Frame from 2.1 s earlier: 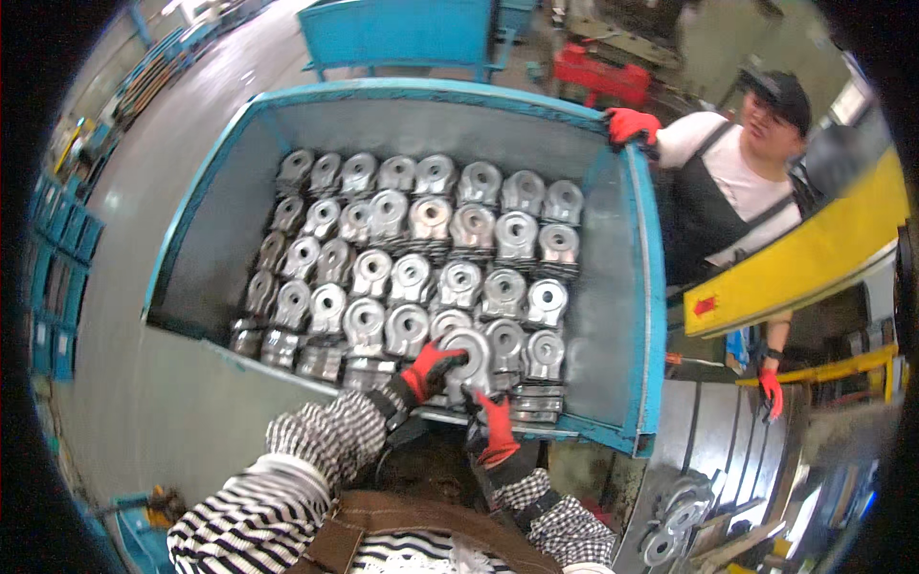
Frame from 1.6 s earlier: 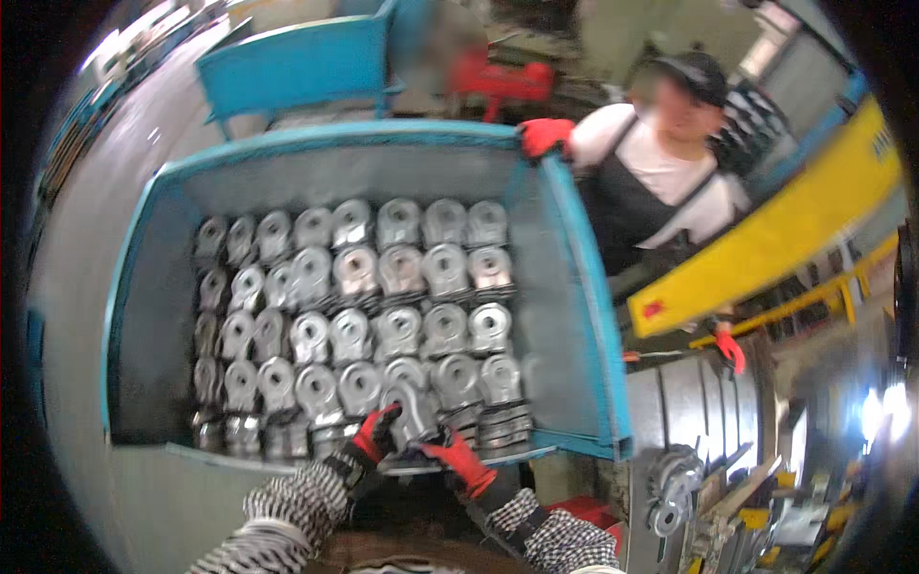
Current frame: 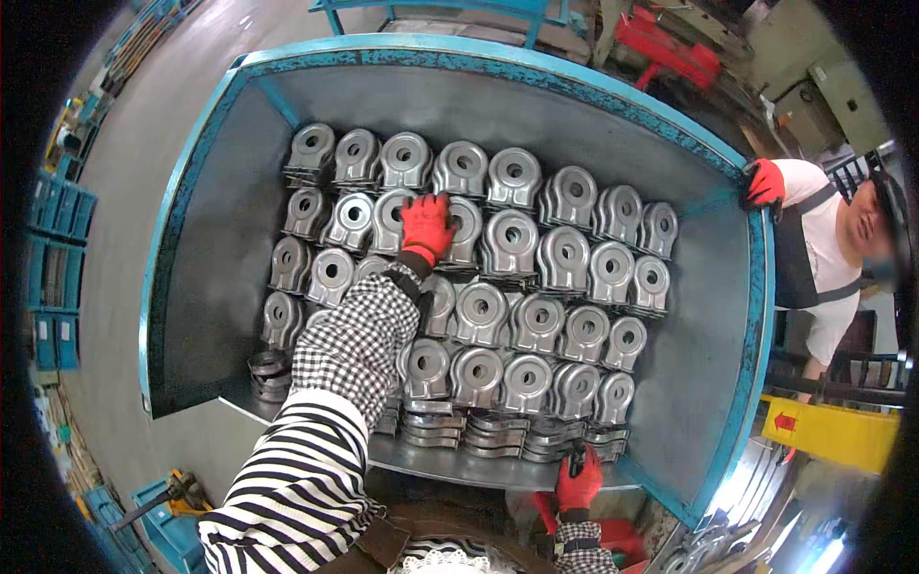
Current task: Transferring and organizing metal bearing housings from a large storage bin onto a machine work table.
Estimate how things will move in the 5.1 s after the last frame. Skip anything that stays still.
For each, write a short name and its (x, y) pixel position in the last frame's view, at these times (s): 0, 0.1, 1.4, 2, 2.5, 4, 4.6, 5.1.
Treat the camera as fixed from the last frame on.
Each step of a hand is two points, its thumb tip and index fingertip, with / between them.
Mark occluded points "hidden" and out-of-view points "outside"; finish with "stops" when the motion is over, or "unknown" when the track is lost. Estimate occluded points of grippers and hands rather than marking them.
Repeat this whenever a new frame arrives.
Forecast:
stack of silver bearing housings: (454, 230) (459, 230) (522, 317) stops
left hand: (456, 227)/(446, 196) (460, 226)/(449, 199) (581, 431)/(587, 419) (631, 519)/(633, 508) outside (737, 443)/(747, 433) (739, 457)/(743, 434) (739, 455)/(739, 436)
right hand: (566, 461)/(586, 444) (567, 461)/(586, 445) (598, 541)/(623, 532) outside outside outside outside unknown

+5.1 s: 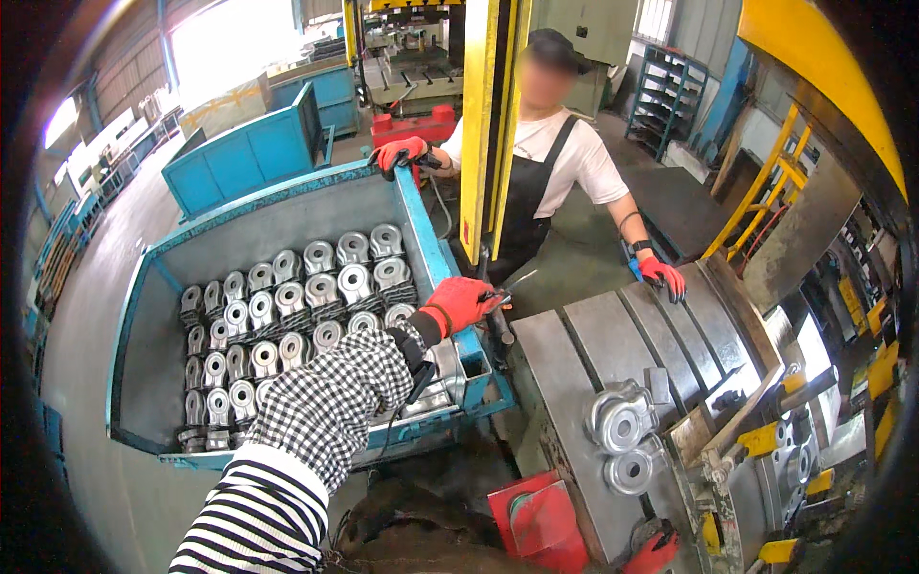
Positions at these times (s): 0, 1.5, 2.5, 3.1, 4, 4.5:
stack of silver bearing housings: (622, 419) (622, 419) (622, 425) (623, 407) (614, 399) (608, 410)
left hand: (499, 303)/(489, 293) (506, 306)/(498, 293) (581, 425)/(572, 386) (622, 431)/(595, 408) (600, 416)/(594, 397) (596, 416)/(591, 399)

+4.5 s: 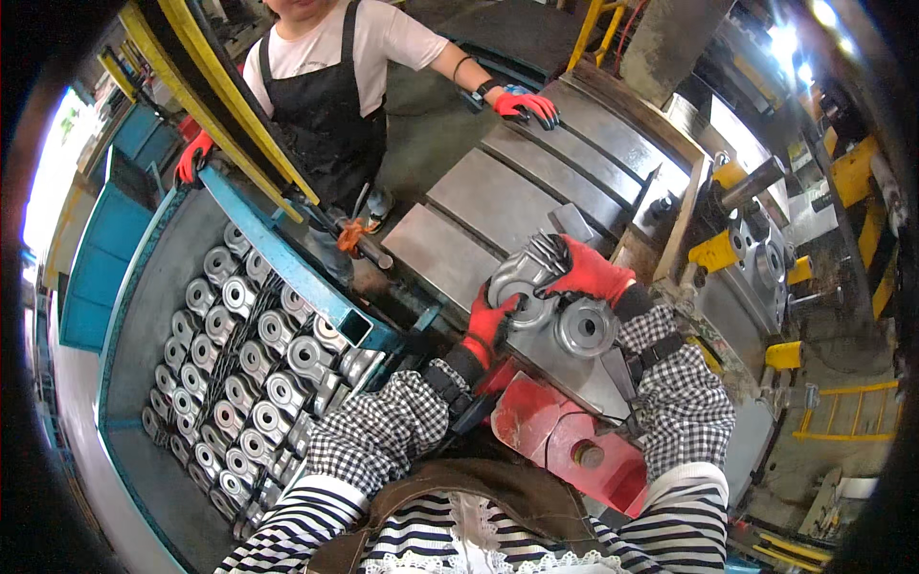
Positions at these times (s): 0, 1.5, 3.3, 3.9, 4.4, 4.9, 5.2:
stack of silver bearing housings: (526, 284) (299, 417) (244, 433) (191, 451) (195, 428) stops
left hand: (518, 294)/(504, 276) (256, 442)/(272, 421) (233, 459)/(233, 443) (174, 449)/(177, 442) (185, 436)/(186, 440) (184, 441)/(183, 438) (177, 439)/(177, 436)
right hand: (549, 288)/(546, 238) (319, 422)/(311, 414) (247, 427)/(247, 435) (195, 448)/(191, 456) (200, 432)/(197, 438) (194, 430)/(194, 433) (204, 444)/(203, 443)

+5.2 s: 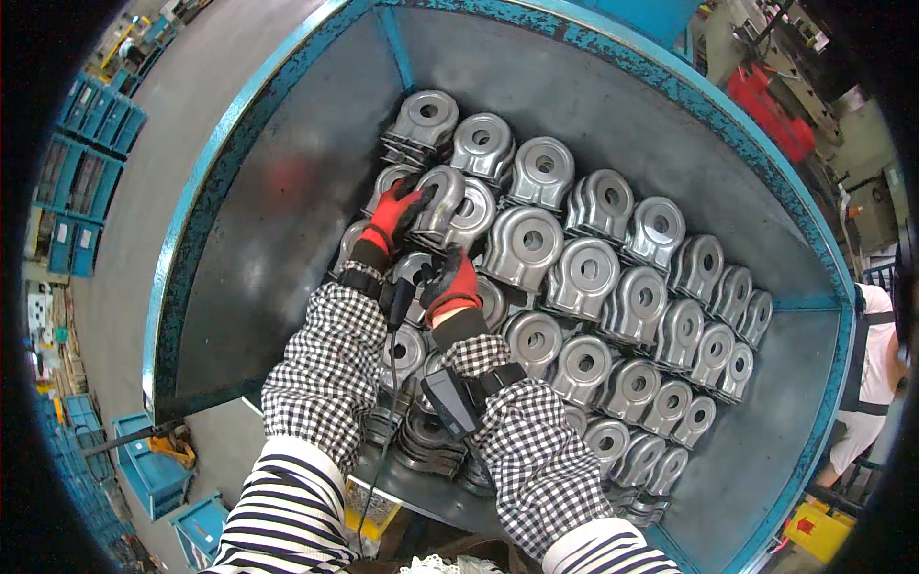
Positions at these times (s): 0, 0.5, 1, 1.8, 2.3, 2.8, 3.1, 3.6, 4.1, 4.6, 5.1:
stack of silver bearing housings: (448, 208) (463, 212) (451, 211) (364, 197) (389, 198) (385, 198) (452, 213) (437, 211) (447, 221) (492, 248) (492, 248)
left hand: (411, 195)/(409, 182) (442, 197)/(425, 175) (440, 197)/(418, 169) (364, 187)/(346, 160) (384, 192)/(373, 167) (377, 193)/(364, 179) (438, 205)/(424, 164) (436, 197)/(425, 164) (473, 207)/(467, 167) (548, 304)/(594, 252) (670, 522)/(679, 509)
right hand: (425, 256)/(423, 250) (478, 264)/(450, 249) (464, 310)/(457, 298) (451, 270)/(468, 214) (442, 263)/(436, 219) (444, 261)/(438, 227) (473, 383)/(473, 334) (571, 480)/(600, 451) (584, 500)/(613, 476) (597, 553)/(630, 539) outside

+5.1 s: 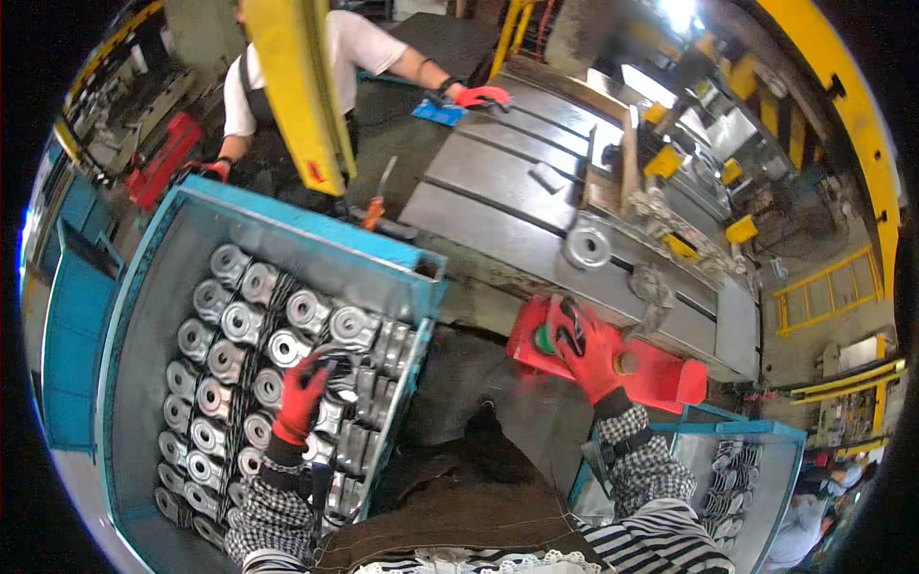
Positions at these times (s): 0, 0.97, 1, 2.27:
single silver bearing housing: (589, 245) (589, 245) (589, 245) (606, 260)
left hand: (321, 374)/(320, 358) (621, 290)/(639, 283) (618, 285)/(634, 278) (467, 327)/(489, 321)
right hand: (559, 343)/(569, 309) (633, 326)/(643, 297) (635, 325)/(646, 296) (607, 240)/(604, 236)

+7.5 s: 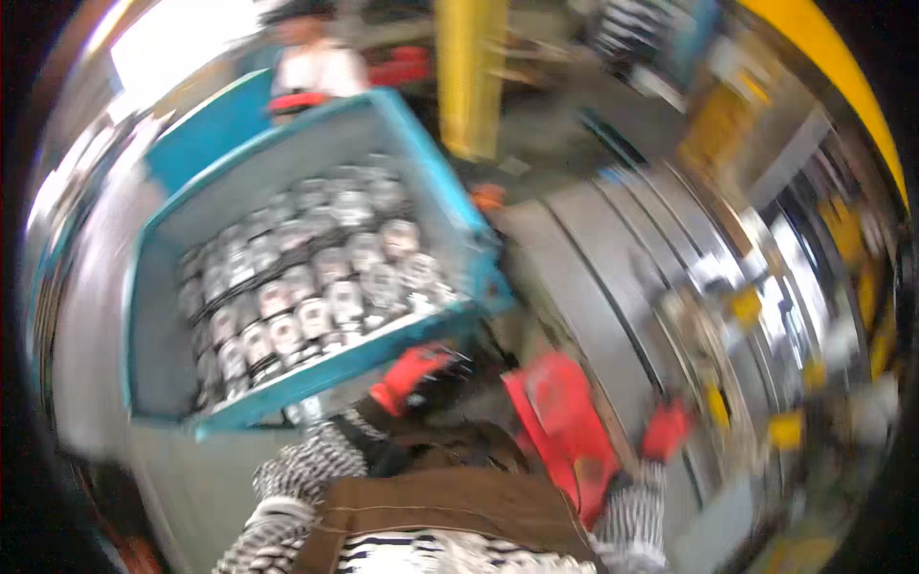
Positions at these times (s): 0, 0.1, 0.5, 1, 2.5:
dirty gray rag: hidden hidden hidden (481, 236) (589, 265)
left hand: (437, 362)/(449, 361) (442, 368)/(454, 362) (516, 305)/(526, 285) (487, 272)/(486, 254) (481, 289)/(504, 294)
right hand: (652, 395)/(670, 381) (653, 401)/(667, 387) (576, 288)/(586, 263) (476, 264)/(478, 239) (622, 272)/(633, 257)

